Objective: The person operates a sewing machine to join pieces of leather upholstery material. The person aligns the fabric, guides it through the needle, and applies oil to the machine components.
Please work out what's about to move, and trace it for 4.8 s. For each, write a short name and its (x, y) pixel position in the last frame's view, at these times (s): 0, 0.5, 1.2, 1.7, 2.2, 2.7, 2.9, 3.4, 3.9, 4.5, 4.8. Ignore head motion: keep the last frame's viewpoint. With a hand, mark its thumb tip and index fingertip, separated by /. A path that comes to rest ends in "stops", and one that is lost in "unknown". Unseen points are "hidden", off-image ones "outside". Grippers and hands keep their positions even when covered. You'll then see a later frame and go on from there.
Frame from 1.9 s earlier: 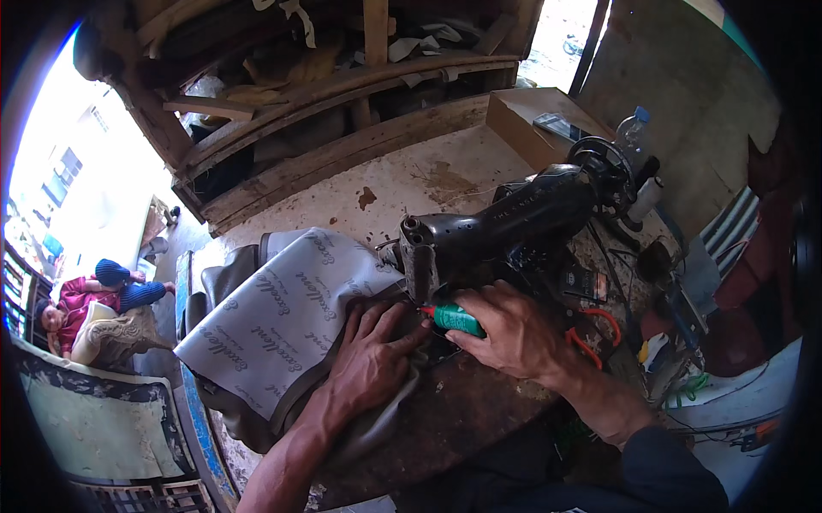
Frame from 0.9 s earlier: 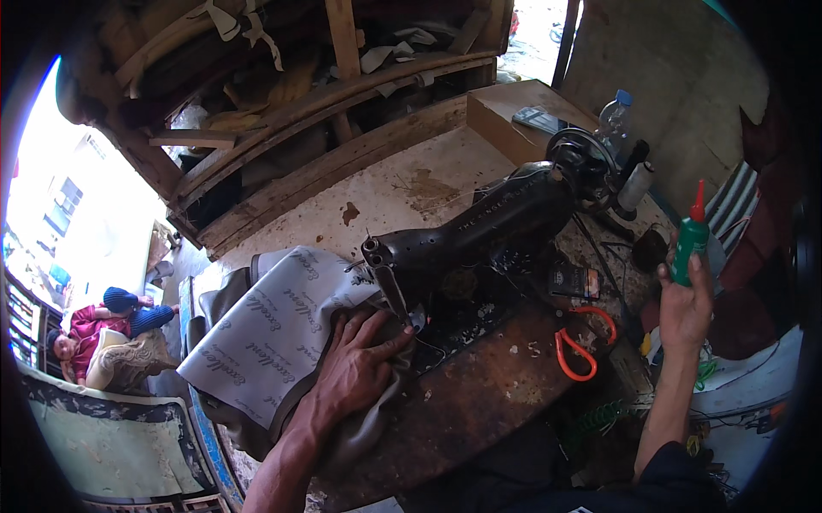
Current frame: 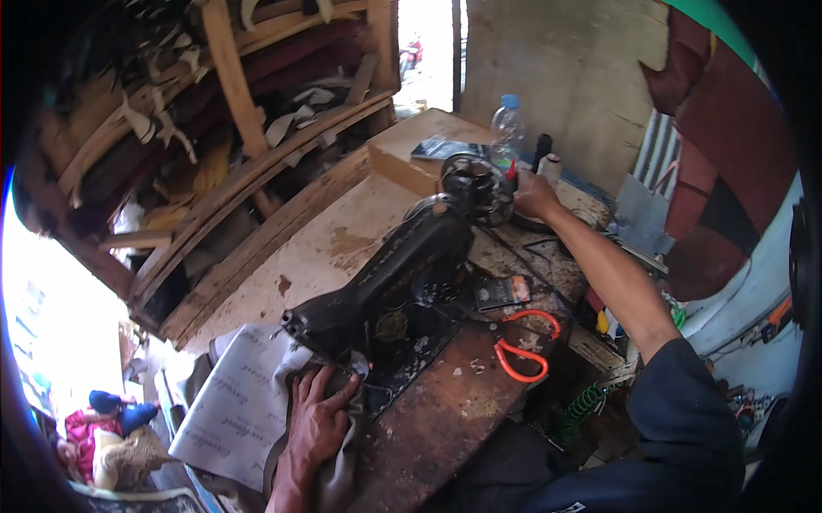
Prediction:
left hand: (337, 411)/(354, 377) (339, 412)/(362, 375) (344, 415)/(363, 378) (350, 419)/(367, 382) (352, 428)/(368, 389) (354, 424)/(370, 384) (355, 422)/(372, 383) (349, 426)/(365, 385) (342, 424)/(361, 383) stops
right hand: (505, 192)/(513, 172) (376, 320)/(386, 337) (456, 268)/(447, 247) (417, 156)/(426, 152) (404, 155)/(430, 163) (482, 147)/(469, 155) (508, 158)/(487, 154) (310, 303)/(292, 305) (321, 330)/(310, 324) (376, 376)/(377, 368) (367, 364)/(370, 369)

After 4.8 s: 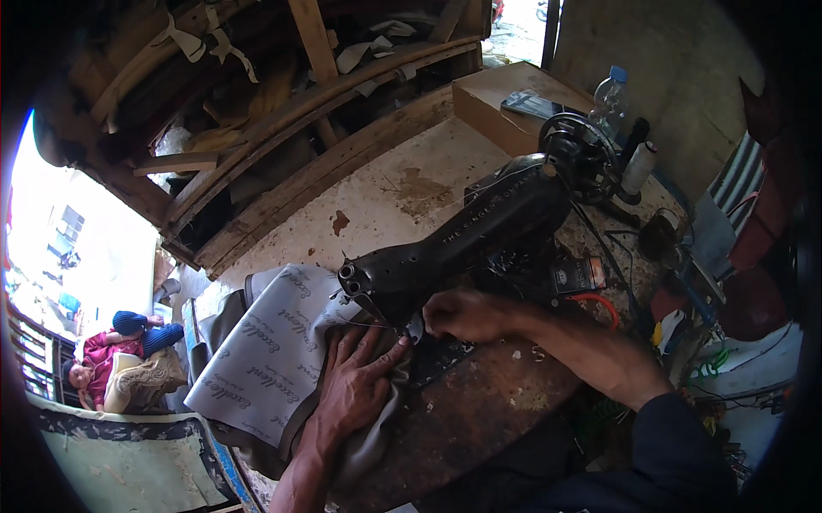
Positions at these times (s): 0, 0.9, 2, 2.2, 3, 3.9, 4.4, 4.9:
grey-brown leather upholstery piece with white printed backing: (293, 369) (295, 367) (272, 364) (278, 363) (289, 368) (298, 366) stops
left hand: (379, 379)/(407, 338) (382, 381)/(398, 345) (361, 394)/(349, 379) (333, 377)/(319, 357) (367, 356)/(359, 344) (333, 375)/(340, 361) (388, 347)/(363, 338) (371, 344)/(357, 343)
right hand: (420, 326)/(421, 331) (391, 277)/(371, 264) (368, 367)/(350, 348) (389, 396)/(387, 388) (402, 415)/(391, 398) (403, 344)/(394, 329) (397, 344)/(389, 330) (411, 319)/(409, 309)

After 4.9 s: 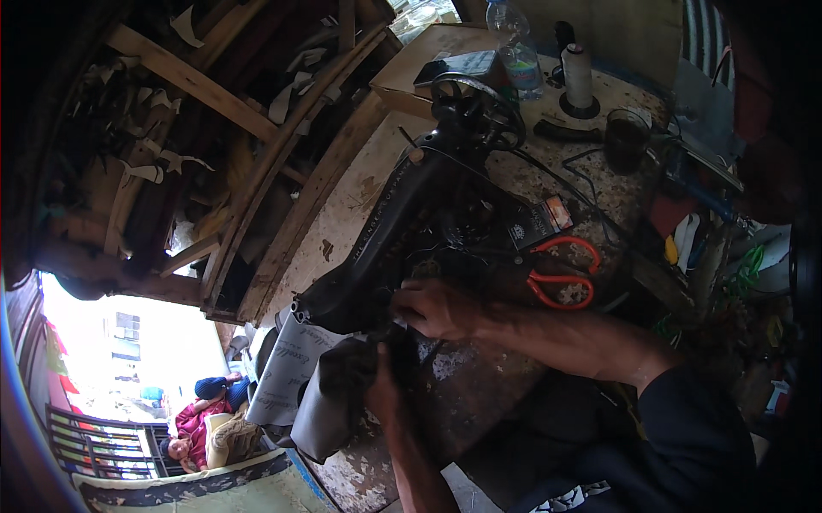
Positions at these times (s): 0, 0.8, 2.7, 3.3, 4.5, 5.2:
left hand: (380, 343)/(377, 344) (399, 337)/(390, 340) (425, 382)/(409, 380) (417, 376)/(402, 345) (403, 368)/(389, 336) (388, 380)/(384, 372)
right hand: (401, 314)/(396, 305) (402, 312)/(399, 307) (424, 352)/(420, 344) (435, 357)/(424, 347) (421, 352)/(400, 333) (418, 348)/(406, 333)

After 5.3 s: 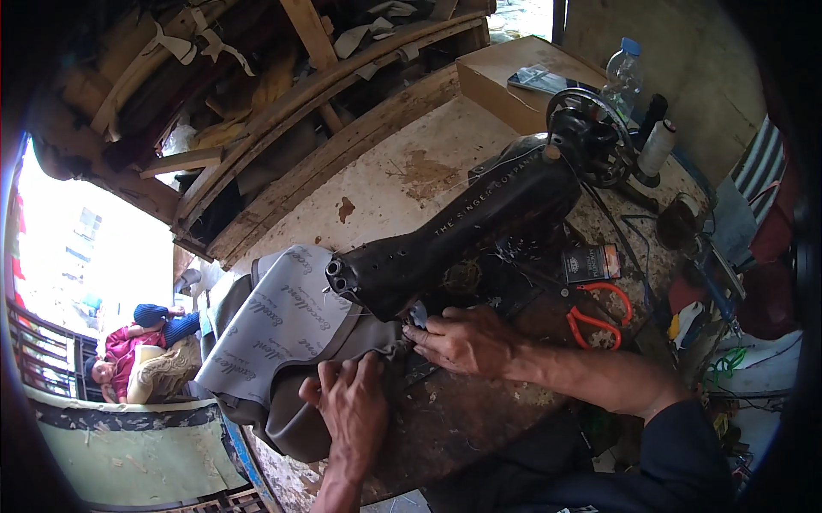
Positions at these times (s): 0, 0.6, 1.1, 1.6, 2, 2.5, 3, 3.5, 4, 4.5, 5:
left hand: (376, 371)/(372, 358) (389, 371)/(379, 359) (390, 393)/(383, 379) (396, 393)/(392, 375) (397, 395)/(404, 336) (399, 396)/(403, 342) (403, 380)/(396, 333) (393, 380)/(396, 337) (406, 389)/(399, 349) (409, 374)/(394, 337) (370, 418)/(377, 399)
right hand: (422, 349)/(413, 329) (419, 345)/(411, 326) (415, 340)/(401, 328) (417, 362)/(399, 349) (429, 373)/(418, 361) (433, 381)/(414, 359) (428, 364)/(418, 345) (423, 362)/(409, 342) (425, 362)/(415, 345) (428, 342)/(421, 325) (409, 367)/(396, 355)

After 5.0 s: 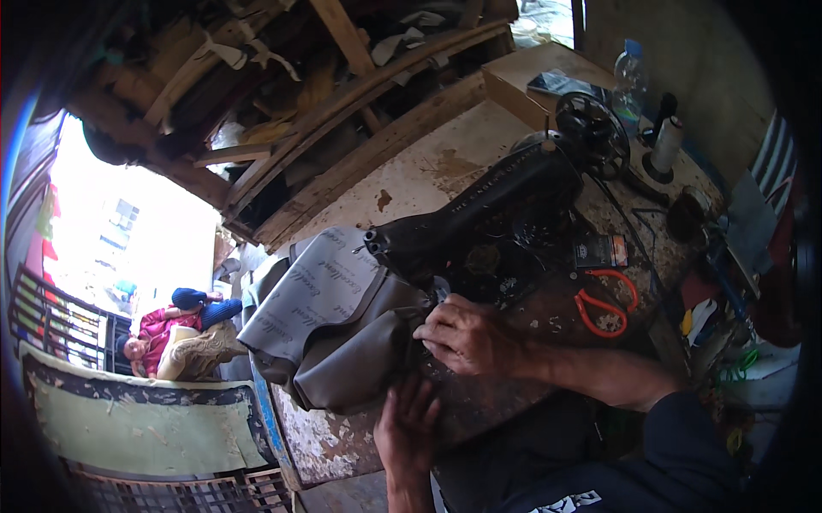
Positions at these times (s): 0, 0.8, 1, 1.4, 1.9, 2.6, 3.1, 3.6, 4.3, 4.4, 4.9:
left hand: (392, 390)/(400, 376) (402, 346)/(382, 332) (405, 349)/(379, 347) (378, 356)/(382, 344) (376, 352)/(375, 335) (407, 394)/(395, 382) (424, 349)/(429, 320) (421, 360)/(428, 332) (428, 352)/(430, 324) stops
right hand: (430, 341)/(419, 329) (380, 371)/(386, 358) (383, 394)/(380, 379) (427, 318)/(422, 307) (421, 324)/(409, 315) (451, 338)/(432, 331) (451, 360)/(439, 342) (472, 362)/(460, 342) (625, 81)/(627, 83) (591, 62)/(600, 75) (568, 74)/(593, 97)

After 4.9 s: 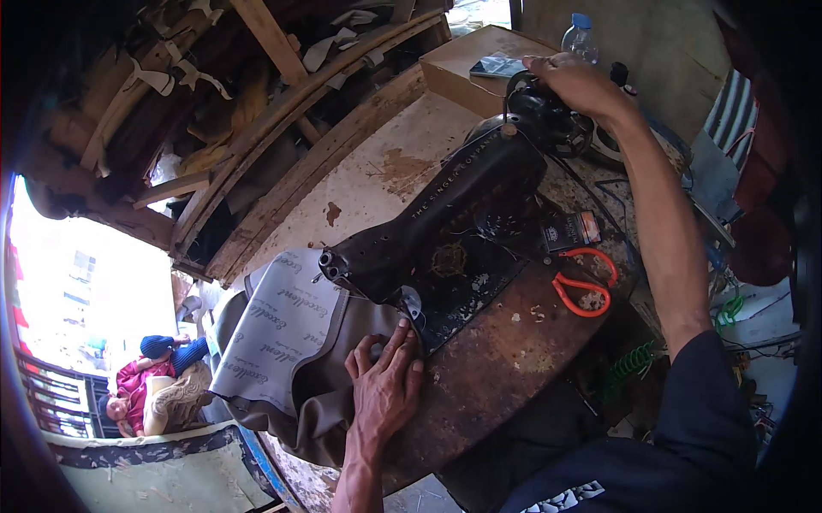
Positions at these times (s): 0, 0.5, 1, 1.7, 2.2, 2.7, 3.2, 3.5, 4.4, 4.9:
green oil bottle with red nozzle: hidden hidden hidden (460, 329) (433, 316) (518, 296) (598, 207) stops
right hand: (519, 54)/(544, 75) (568, 68)/(572, 97) (550, 116)/(560, 117) (462, 340)/(465, 297) (436, 323)/(440, 296) (520, 310)/(520, 263) (428, 276)/(422, 265) (380, 284)/(378, 259) (377, 272)/(355, 252) (364, 270)/(358, 253)

